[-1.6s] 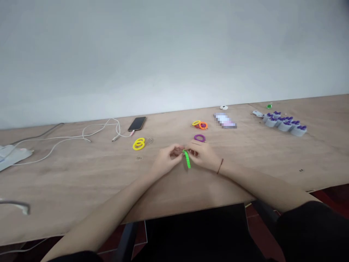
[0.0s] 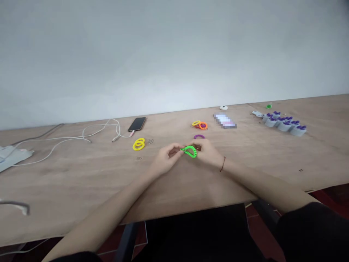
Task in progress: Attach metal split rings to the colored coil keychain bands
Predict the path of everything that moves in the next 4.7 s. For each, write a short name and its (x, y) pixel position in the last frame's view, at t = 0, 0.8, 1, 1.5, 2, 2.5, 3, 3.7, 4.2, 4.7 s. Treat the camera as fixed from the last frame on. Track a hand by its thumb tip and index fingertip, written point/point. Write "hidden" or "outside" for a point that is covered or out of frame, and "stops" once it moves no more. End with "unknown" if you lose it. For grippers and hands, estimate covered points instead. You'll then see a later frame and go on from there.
green coil band: (190, 151) (190, 151) (190, 151) (189, 150) (188, 150) (183, 154) (182, 155) (140, 132) (137, 140) (135, 142)
metal split ring: hidden hidden hidden hidden hidden hidden (185, 147) (178, 150) (152, 140) (151, 142)
left hand: (184, 152)/(185, 149) (183, 155)/(185, 146) (185, 157)/(186, 148) (186, 157)/(186, 150) (184, 156)/(185, 149) (183, 149)/(188, 147) (182, 150)/(186, 150) (138, 129)/(140, 127) (136, 137)/(137, 136) (145, 141)/(146, 139)
right hand: (187, 153)/(183, 150) (185, 153)/(183, 151) (185, 153)/(185, 153) (184, 153)/(185, 154) (186, 154)/(184, 153) (187, 151)/(185, 151) (187, 147)/(187, 148) (179, 150)/(177, 151) (155, 141)/(153, 141) (153, 138)/(152, 140)

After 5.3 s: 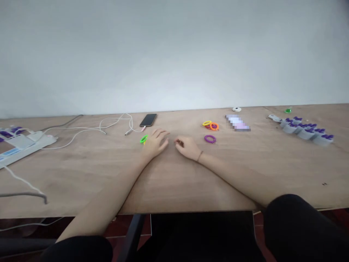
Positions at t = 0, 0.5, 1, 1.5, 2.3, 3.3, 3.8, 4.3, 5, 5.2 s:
purple coil band: (210, 139) (210, 139) (202, 143) (199, 148) (199, 148) (203, 150) (203, 151) (202, 154) (204, 146) (204, 146)
left hand: (167, 140)/(170, 134) (197, 148)/(200, 147) (199, 146)/(203, 142) (199, 144)/(202, 144) (204, 152)/(205, 144) (205, 149)/(205, 146) (203, 149)/(205, 146) (201, 150)/(204, 148) (205, 146)/(206, 143) (203, 147)/(205, 143)
right hand: (177, 144)/(173, 144) (215, 140)/(220, 145) (204, 146)/(201, 146) (204, 150)/(200, 148) (205, 148)/(204, 148) (206, 151)/(205, 153) (206, 151)/(205, 152) (204, 154)/(204, 155) (207, 149)/(206, 150) (208, 150)/(205, 152)

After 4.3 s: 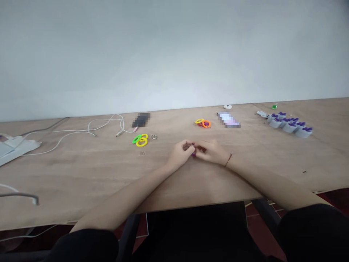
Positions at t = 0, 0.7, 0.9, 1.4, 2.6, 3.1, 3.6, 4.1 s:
purple coil band: (194, 152) (195, 145) (195, 144) (193, 146) (203, 152) (202, 151) (199, 147) (198, 147)
left hand: (193, 148)/(196, 146) (196, 144)/(197, 141) (195, 145)/(197, 141) (192, 148)/(195, 145) (195, 151)/(193, 156) (195, 152)/(193, 155) (193, 151)/(189, 155) (193, 149)/(190, 153)
right hand: (196, 152)/(196, 153) (199, 147)/(197, 148) (199, 147)/(197, 149) (197, 152)/(195, 152) (198, 141)/(199, 153) (197, 144)/(200, 151) stops

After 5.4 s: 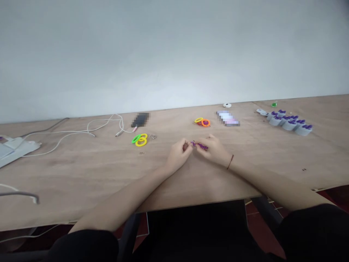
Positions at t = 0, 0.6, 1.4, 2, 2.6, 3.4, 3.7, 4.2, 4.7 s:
left hand: (191, 145)/(190, 147) (195, 148)/(196, 148) (194, 147)/(195, 145) (192, 146)/(192, 144) (195, 147)/(196, 142) (198, 151)/(196, 146) (199, 152)/(197, 142) (196, 148)/(196, 144) (197, 148)/(194, 144)

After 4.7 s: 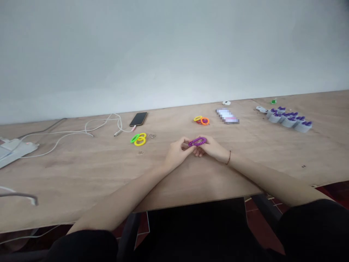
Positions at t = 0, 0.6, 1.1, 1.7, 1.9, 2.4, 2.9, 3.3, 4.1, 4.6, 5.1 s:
purple coil band: (198, 142) (198, 144) (198, 143) (199, 142) (199, 142) (200, 141) (198, 139) (194, 144) (191, 144) stops
left hand: (196, 147)/(193, 143) (197, 150)/(193, 142) (197, 150)/(194, 144) (196, 149)/(194, 145) (196, 148)/(194, 144) (196, 149)/(193, 145) (195, 148)/(192, 145) (191, 140)/(196, 139) stops
right hand: (195, 146)/(193, 145) (196, 147)/(194, 146) (196, 145)/(196, 147) (195, 145)/(193, 144) (196, 146)/(194, 145) (197, 146)/(194, 145) (197, 145)/(196, 144) (198, 142)/(197, 144) (196, 138)/(197, 139) (196, 139)/(196, 140) (198, 134)/(200, 136)

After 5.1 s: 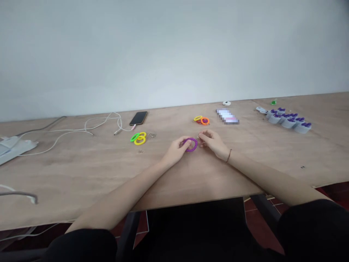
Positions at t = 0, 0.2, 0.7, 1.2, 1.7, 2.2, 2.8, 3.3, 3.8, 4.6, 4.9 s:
purple coil band: (190, 144) (175, 135) (139, 131) (141, 134) (142, 134) (146, 136) (147, 133) stops
metal split ring: (198, 138) (197, 138) (194, 141) (193, 143) (170, 140) (152, 135) hidden hidden hidden hidden hidden
left hand: (191, 141)/(193, 139) (176, 132)/(176, 129) (140, 128)/(140, 128) (140, 129)/(141, 129) (142, 130)/(146, 132) (146, 132)/(148, 133) (144, 132)/(148, 131) (147, 132)/(151, 133) unknown
right hand: (198, 134)/(200, 136) (197, 136)/(198, 138) (195, 139)/(195, 142) (195, 142)/(194, 144) (171, 141)/(170, 141) (154, 135)/(154, 136) (148, 142)/(146, 135) (152, 143)/(153, 134) (150, 144)/(152, 133) (208, 126)/(207, 124) (207, 126)/(206, 126)

